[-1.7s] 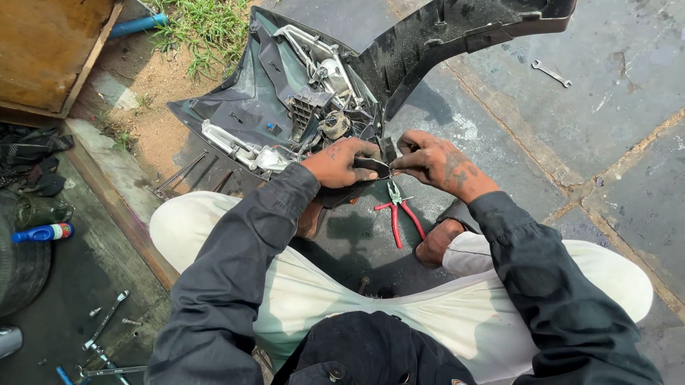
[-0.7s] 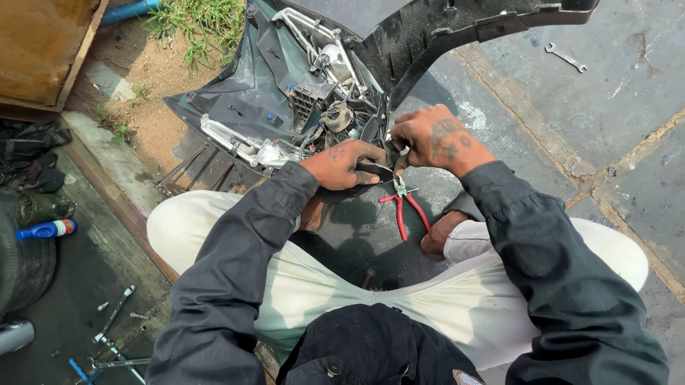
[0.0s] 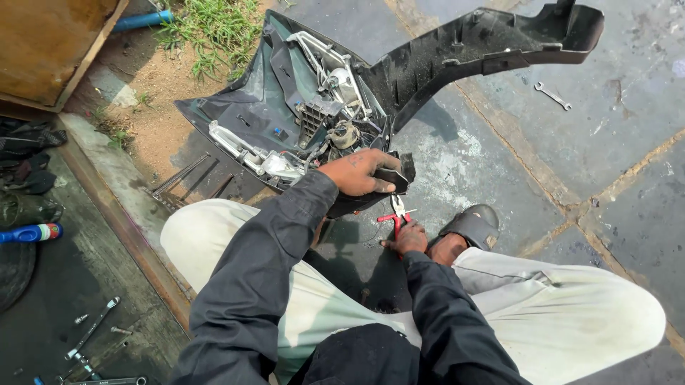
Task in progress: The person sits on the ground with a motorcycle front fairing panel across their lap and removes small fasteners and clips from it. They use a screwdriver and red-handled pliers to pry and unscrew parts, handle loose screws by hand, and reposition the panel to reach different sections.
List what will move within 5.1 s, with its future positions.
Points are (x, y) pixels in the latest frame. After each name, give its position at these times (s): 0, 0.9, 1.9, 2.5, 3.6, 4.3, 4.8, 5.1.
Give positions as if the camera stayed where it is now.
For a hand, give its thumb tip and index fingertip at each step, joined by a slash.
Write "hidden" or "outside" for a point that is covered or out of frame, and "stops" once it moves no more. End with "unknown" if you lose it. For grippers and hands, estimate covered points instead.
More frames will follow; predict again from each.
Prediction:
red-handled pliers: (401, 219) (496, 190) (460, 204) (463, 216) (437, 231) (440, 228) (441, 227) (436, 238)
black motorcycle front fairing with headlight: (337, 111) (326, 113) (320, 118) (317, 119) (327, 113) (332, 109) stops
left hand: (393, 188)/(397, 169) (396, 197)/(403, 175) (390, 204)/(395, 189) (392, 202)/(397, 188) (378, 204)/(385, 181) (384, 203)/(392, 187) (384, 204)/(390, 191) (384, 204)/(387, 194)
right hand: (386, 242)/(416, 222) (524, 208)/(511, 189) (497, 212)/(483, 198) (494, 230)/(479, 213) (465, 237)/(450, 241) (473, 238)/(452, 243) (469, 229)/(448, 239) (456, 252)/(447, 269)

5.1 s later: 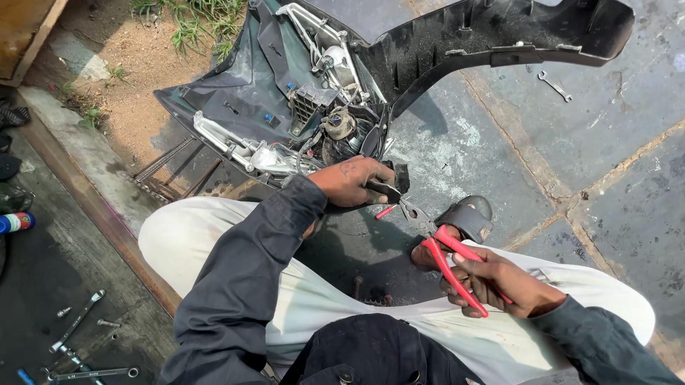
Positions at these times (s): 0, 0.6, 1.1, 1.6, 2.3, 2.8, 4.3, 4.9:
red-handled pliers: (439, 241) (457, 241) (454, 224) (458, 213) (461, 209) (456, 208) (460, 203) (463, 204)
black motorcycle front fairing with headlight: (331, 101) (328, 100) (324, 109) (322, 115) (318, 119) (316, 119) (356, 127) (344, 132)
left hand: (385, 204)/(389, 193) (383, 198)/(388, 181) (385, 208)/(388, 194) (386, 207)/(388, 194) (390, 203)/(394, 187) (389, 205)/(388, 195) (396, 208)/(394, 199) (399, 207)/(383, 196)
right hand: (459, 257)/(448, 272) (472, 258)/(459, 256) (467, 248)/(463, 231) (470, 234)/(462, 212) (475, 229)/(462, 206) (470, 227)/(457, 204) (495, 222)/(456, 193) (497, 220)/(493, 186)

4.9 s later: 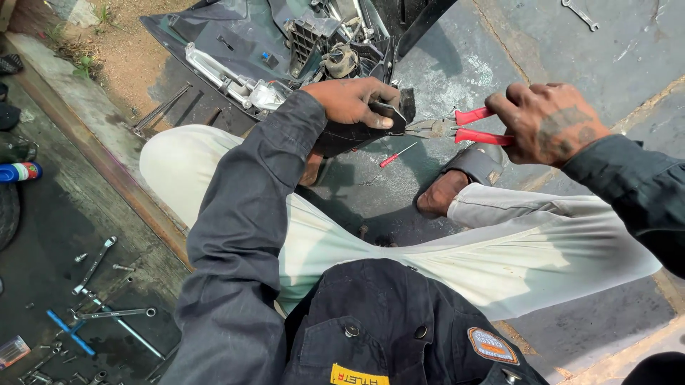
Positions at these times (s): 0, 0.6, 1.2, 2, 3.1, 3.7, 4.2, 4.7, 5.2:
red-handled pliers: (466, 127) (469, 116) (479, 126) (482, 134) (477, 132) (455, 142) (481, 136) (481, 123) (485, 106)
black motorcycle front fairing with headlight: (331, 41) (321, 34) (321, 34) (325, 27) (330, 20) (341, 11) (331, 11) (324, 8) outside
left hand: (393, 129)/(377, 118) (437, 126)/(454, 84) (447, 119)/(462, 102) (389, 117)/(388, 90) (415, 128)/(421, 94) (412, 110)/(420, 88) stops
right hand: (502, 144)/(500, 104) (509, 110)/(500, 97) (494, 159)/(522, 139) (514, 155)/(506, 119) (484, 152)/(481, 148) (466, 155)/(466, 158) (503, 156)/(505, 150) (510, 136)/(511, 133) (522, 108)/(526, 101)

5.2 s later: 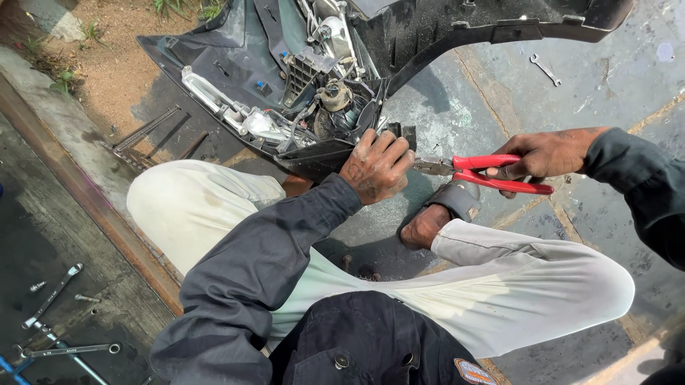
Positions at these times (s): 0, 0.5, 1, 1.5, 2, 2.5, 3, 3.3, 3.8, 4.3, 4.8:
red-handled pliers: (463, 169) (465, 165) (465, 164) (461, 192) (457, 187) (465, 184) (473, 173) (478, 172) (440, 191) (442, 200) (455, 183)
black motorcycle front fairing with headlight: (326, 71) (336, 64) (333, 75) (327, 76) (325, 75) (331, 69) (325, 70) (324, 70) (357, 71) (340, 69) (328, 67)
left hand: (400, 176)/(407, 153) (402, 173)/(407, 153) (396, 172)/(405, 151) (396, 167)/(402, 151) (397, 166)/(403, 153) (399, 166)/(405, 153) (394, 166)/(402, 149) (396, 162)/(405, 145) stops
right hand: (496, 174)/(499, 166) (488, 190)/(460, 158) (507, 163)/(480, 138) (489, 211)/(477, 203) (480, 196)/(481, 209) (477, 209)/(468, 180) (501, 185)/(487, 153) (489, 196)/(471, 193) (445, 212)/(434, 217) (450, 220)/(446, 223) (468, 207)/(462, 183)

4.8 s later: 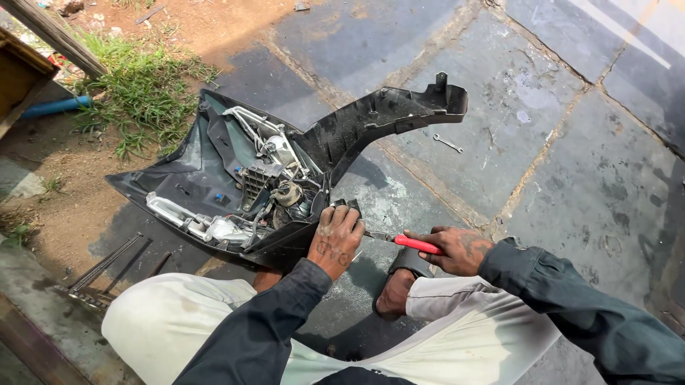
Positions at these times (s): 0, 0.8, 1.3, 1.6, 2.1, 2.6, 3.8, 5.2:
red-handled pliers: (406, 241) (409, 241) (412, 231) (412, 234) (405, 227) (412, 256) (418, 242) (419, 223)
black motorcycle front fairing with headlight: (280, 173) (281, 177) (286, 170) (285, 171) (281, 176) (280, 173) (277, 170) (294, 162)
left hand: (352, 233)/(357, 223) (358, 233)/(362, 224) (358, 236)/(365, 223) (352, 236)/(354, 201) (350, 245)/(338, 223) (351, 242)/(339, 218) (362, 234)/(347, 214) (362, 240)/(350, 220)
right hand: (422, 258)/(411, 239) (427, 248)/(436, 261) (429, 234)/(441, 245) (432, 238)/(436, 246) (433, 214)/(403, 211) (428, 268)/(419, 275) (436, 248)/(433, 259) (444, 228)/(419, 208)

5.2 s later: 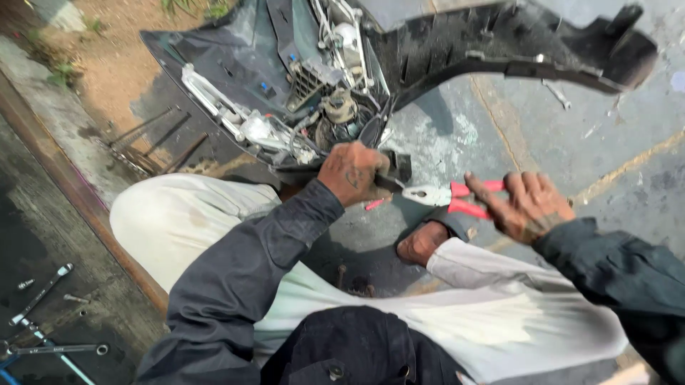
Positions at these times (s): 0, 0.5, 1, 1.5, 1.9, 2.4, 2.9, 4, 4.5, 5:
red-handled pliers: (459, 198) (476, 220) (446, 242) (443, 237) (443, 234) (437, 241) (438, 225) (407, 227) (433, 232) (396, 222)
black motorcycle front fairing with headlight: (334, 81) (322, 94) (316, 96) (328, 91) (354, 80) (356, 83) (328, 104) (310, 116) (315, 114) (316, 107)
left hand: (386, 198)/(379, 172) (388, 197)/(377, 171) (396, 208)/(385, 159) (397, 213)/(383, 170) (399, 209)/(381, 172) (396, 211)/(396, 158) (382, 204)/(383, 139) (383, 205)/(365, 172) stops
right hand: (487, 213)/(467, 183) (483, 239)/(478, 228) (467, 254)/(441, 253) (466, 246)/(438, 254) (465, 237)/(435, 256) (448, 264)/(440, 247) (452, 244)/(444, 213) (385, 249)/(422, 219) (392, 246)/(439, 222) (377, 247)/(408, 217)

